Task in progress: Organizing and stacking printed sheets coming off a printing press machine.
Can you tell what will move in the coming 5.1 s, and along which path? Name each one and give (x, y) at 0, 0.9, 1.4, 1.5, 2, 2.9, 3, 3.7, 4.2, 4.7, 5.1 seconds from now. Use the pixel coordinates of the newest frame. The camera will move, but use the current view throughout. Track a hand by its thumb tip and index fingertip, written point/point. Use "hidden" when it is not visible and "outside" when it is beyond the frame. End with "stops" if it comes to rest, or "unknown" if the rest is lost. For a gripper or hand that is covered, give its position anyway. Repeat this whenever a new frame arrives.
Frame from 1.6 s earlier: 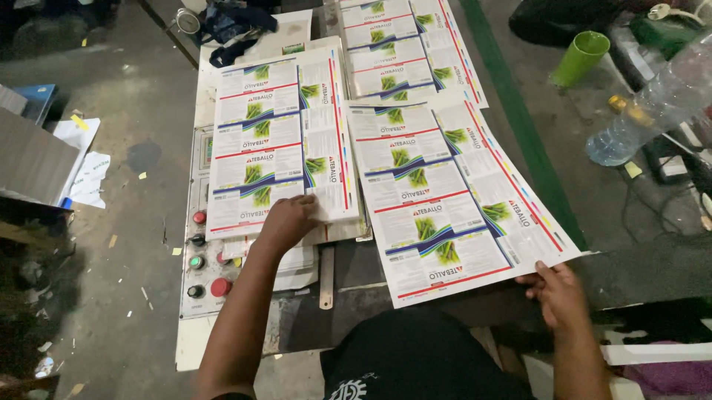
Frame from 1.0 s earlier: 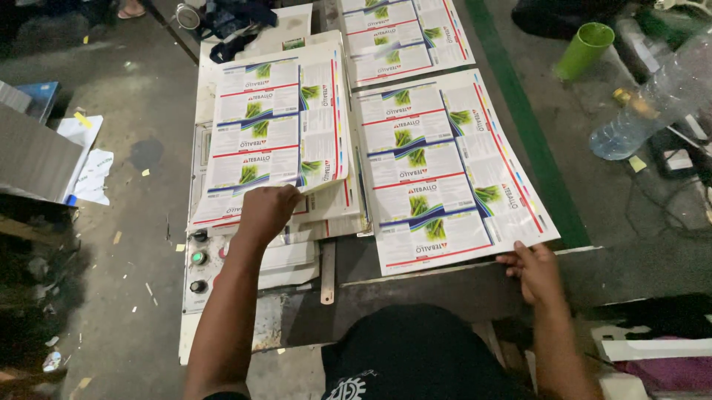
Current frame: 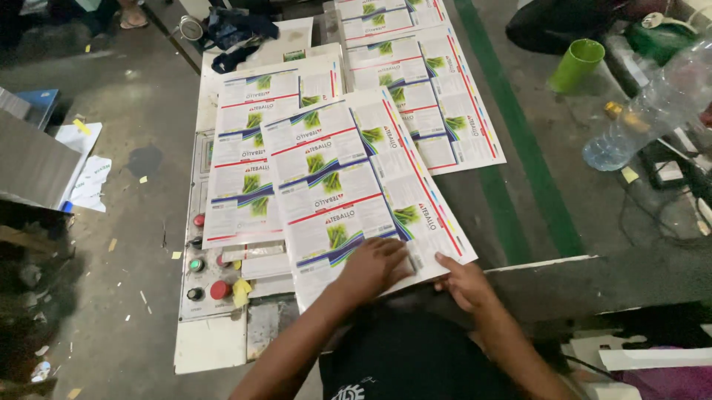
printed label sheet: (358, 189) (457, 199) (441, 167) (439, 159) (418, 56) (418, 56) (418, 56) (418, 56) (418, 56) (418, 56) hidden
printed label sheet: (261, 144) (276, 148) (275, 148) (271, 143) (330, 206) (458, 202) (464, 203) (444, 165) (427, 109) stops
printed label sheet: hidden hidden (307, 195) (307, 195) (307, 195) (279, 151) (278, 152) (277, 147) (325, 193) (397, 203) (456, 201)
printed label sheet: hidden hidden hidden hidden hidden hidden hidden (252, 157) (252, 157) (252, 157) (280, 153)
left hand: (409, 275)/(405, 254) (301, 215)/(300, 218) (276, 198)/(275, 197) (260, 190)/(256, 191) (412, 280)/(413, 268) (308, 236)/(309, 231) (299, 226)/(302, 225) (271, 197)/(268, 196) (402, 273)/(400, 262) (328, 244)/(325, 228) (306, 234)/(308, 232)
right hand: (439, 256)/(435, 250) (537, 269)/(540, 259) (507, 227)/(505, 224) (508, 233)/(505, 228) (423, 269)/(415, 265) (544, 273)/(539, 266) (547, 279)/(542, 272) (511, 239)/(507, 233) (421, 269)/(412, 258) (491, 258)/(487, 254) (544, 270)/(540, 263)

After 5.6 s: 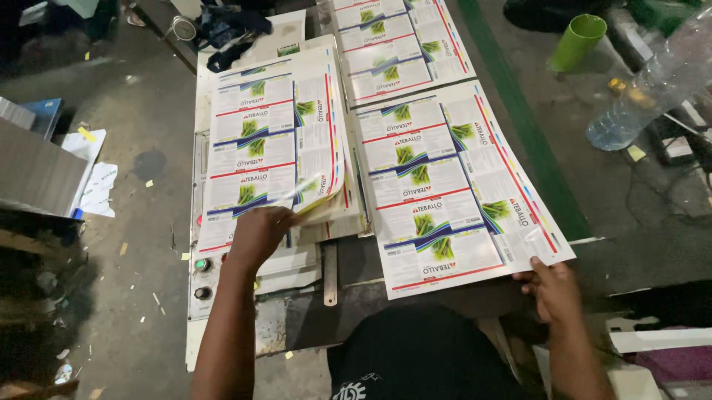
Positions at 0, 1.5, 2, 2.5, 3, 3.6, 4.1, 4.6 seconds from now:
printed label sheet: (454, 183) (406, 54) (406, 54) (406, 54) (406, 54) (406, 54) (406, 54) hidden
printed label sheet: (274, 152) (405, 196) (465, 191) (450, 167) (417, 62) stops
printed label sheet: hidden (264, 162) (271, 154) (272, 154) (270, 159) (350, 203) (445, 193) (451, 179)
printed label sheet: hidden hidden hidden hidden hidden (260, 174) (260, 174) (281, 165)
left hand: (293, 219)/(291, 220) (330, 251)/(325, 228) (295, 226)/(290, 231) (281, 216)/(279, 215) (300, 230)/(300, 222) (392, 268)/(391, 258) (335, 258)/(327, 233) (319, 228)/(313, 232)
right hand: (534, 259)/(530, 251) (501, 247)/(496, 242) (554, 260)/(550, 255) (518, 237)/(516, 229) (485, 237)/(482, 225) (449, 251)/(442, 250) (530, 259)/(524, 254) (523, 260)/(519, 252)

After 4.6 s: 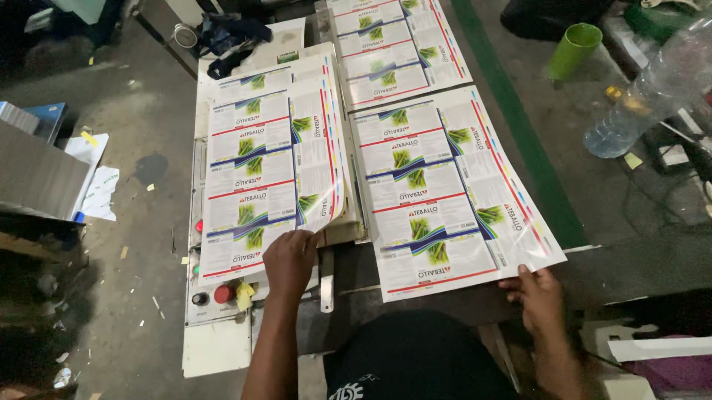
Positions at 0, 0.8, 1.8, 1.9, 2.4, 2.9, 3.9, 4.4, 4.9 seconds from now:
printed label sheet: (447, 187) (397, 57) (397, 57) (397, 57) (397, 57) (397, 57) hidden hidden hidden
printed label sheet: (274, 176) (276, 182) (424, 188) (432, 187) (432, 179) (384, 64) stops
printed label sheet: hidden hidden (281, 181) (281, 181) (279, 180) (272, 186) (438, 205) (457, 198) (435, 165)
left hand: (316, 235)/(310, 239) (360, 235)/(358, 231) (334, 268)/(324, 239) (328, 264)/(323, 245) (311, 238)/(308, 239) (312, 244)/(309, 239) (320, 243)/(313, 225) (303, 228)/(303, 225) (284, 201)/(283, 205)
right hand: (521, 267)/(517, 260) (435, 260)/(430, 244) (515, 264)/(510, 260) (524, 269)/(520, 263) (517, 267)/(514, 261) (488, 225)/(491, 215) (521, 267)/(516, 262) (535, 279)/(532, 270) (502, 226)/(497, 222)

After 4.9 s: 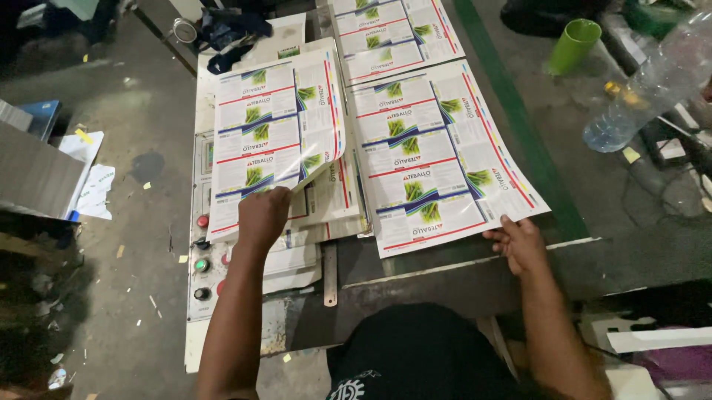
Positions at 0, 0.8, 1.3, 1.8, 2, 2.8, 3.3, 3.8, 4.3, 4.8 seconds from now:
printed label sheet: (439, 156) (415, 72) (415, 72) (415, 72) (415, 72) (415, 72) (415, 72) hidden hidden hidden
printed label sheet: (276, 142) (330, 166) (387, 189) (454, 185) (447, 176) (363, 16) stops
printed label sheet: hidden (258, 139) (258, 139) (258, 139) (258, 139) (189, 144) (80, 205) (317, 212) (456, 195) (431, 118)
printed label sheet: hidden hidden hidden hidden hidden hidden (298, 199) (298, 199) (271, 171) (267, 160)
left hand: (287, 194)/(286, 198) (390, 244)/(391, 230) (339, 232)/(337, 225) (311, 223)/(308, 208) (303, 219)/(304, 210) (278, 196)/(281, 196) (259, 199)/(257, 197) (372, 243)/(372, 231) (303, 236)/(301, 229) (291, 222)/(288, 220)
right hand: (503, 217)/(498, 213) (423, 251)/(416, 234) (480, 249)/(474, 244) (543, 262)/(538, 257) (530, 253)/(526, 247) (496, 236)/(491, 229) (405, 225)/(398, 216) unknown

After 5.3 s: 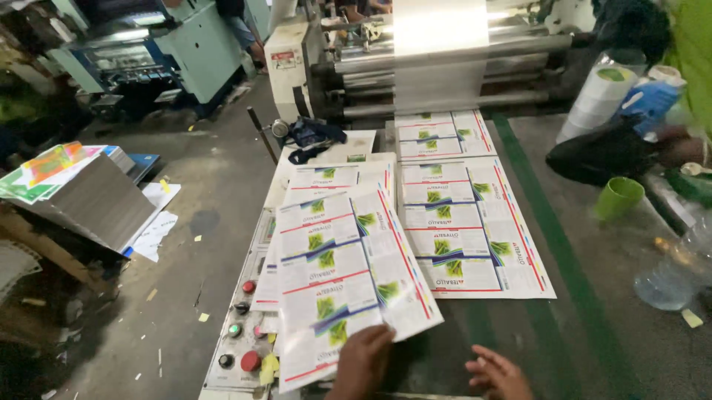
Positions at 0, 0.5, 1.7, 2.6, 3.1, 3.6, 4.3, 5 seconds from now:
printed label sheet: (347, 278) (434, 308) (427, 178) stops
printed label sheet: hidden (310, 249) (330, 230) (422, 307) hidden hidden (452, 184) (452, 184)
printed label sheet: hidden hidden (357, 272) (357, 272) (330, 245) (325, 231) (313, 247) (417, 309)
left hand: (387, 348)/(391, 335) (383, 333)/(382, 315) (323, 273)/(321, 273) (376, 332)/(378, 319) (343, 314)/(340, 311) (331, 296)/(323, 299) (334, 304)/(339, 298) (365, 322)/(366, 316)
right hand: (480, 360)/(475, 350) (518, 378)/(515, 368) (565, 370)/(566, 360) (508, 385)/(503, 378) unknown

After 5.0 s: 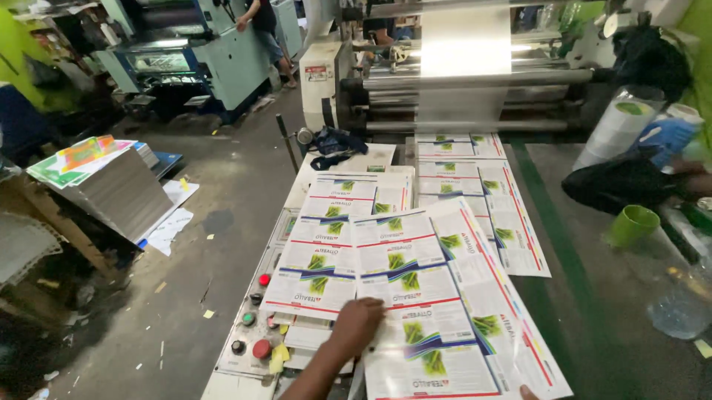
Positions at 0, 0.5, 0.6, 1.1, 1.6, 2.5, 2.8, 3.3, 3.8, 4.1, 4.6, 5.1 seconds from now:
printed label sheet: (445, 302) (513, 336) (520, 335) (520, 284) (509, 181) (509, 181) (509, 181) (509, 181) (509, 181) (509, 181) hidden hidden
printed label sheet: (328, 247) (328, 247) (350, 241) (353, 239) (350, 231) (505, 309) (537, 316) (524, 284) (534, 235) stops
printed label sheet: hidden hidden hidden hidden hidden (350, 246) (352, 242) (355, 246) (370, 252) (405, 284) (473, 314) (526, 343)
left hand: (383, 318)/(384, 313) (363, 333)/(362, 301) (354, 321)/(353, 317) (350, 305)/(347, 305) (355, 275)/(358, 270) (371, 337)/(369, 302) (356, 308)/(356, 309) (357, 314)/(358, 312) (401, 314)/(402, 306) (473, 394)/(471, 372) (397, 368)/(392, 324) (371, 319)/(368, 318)

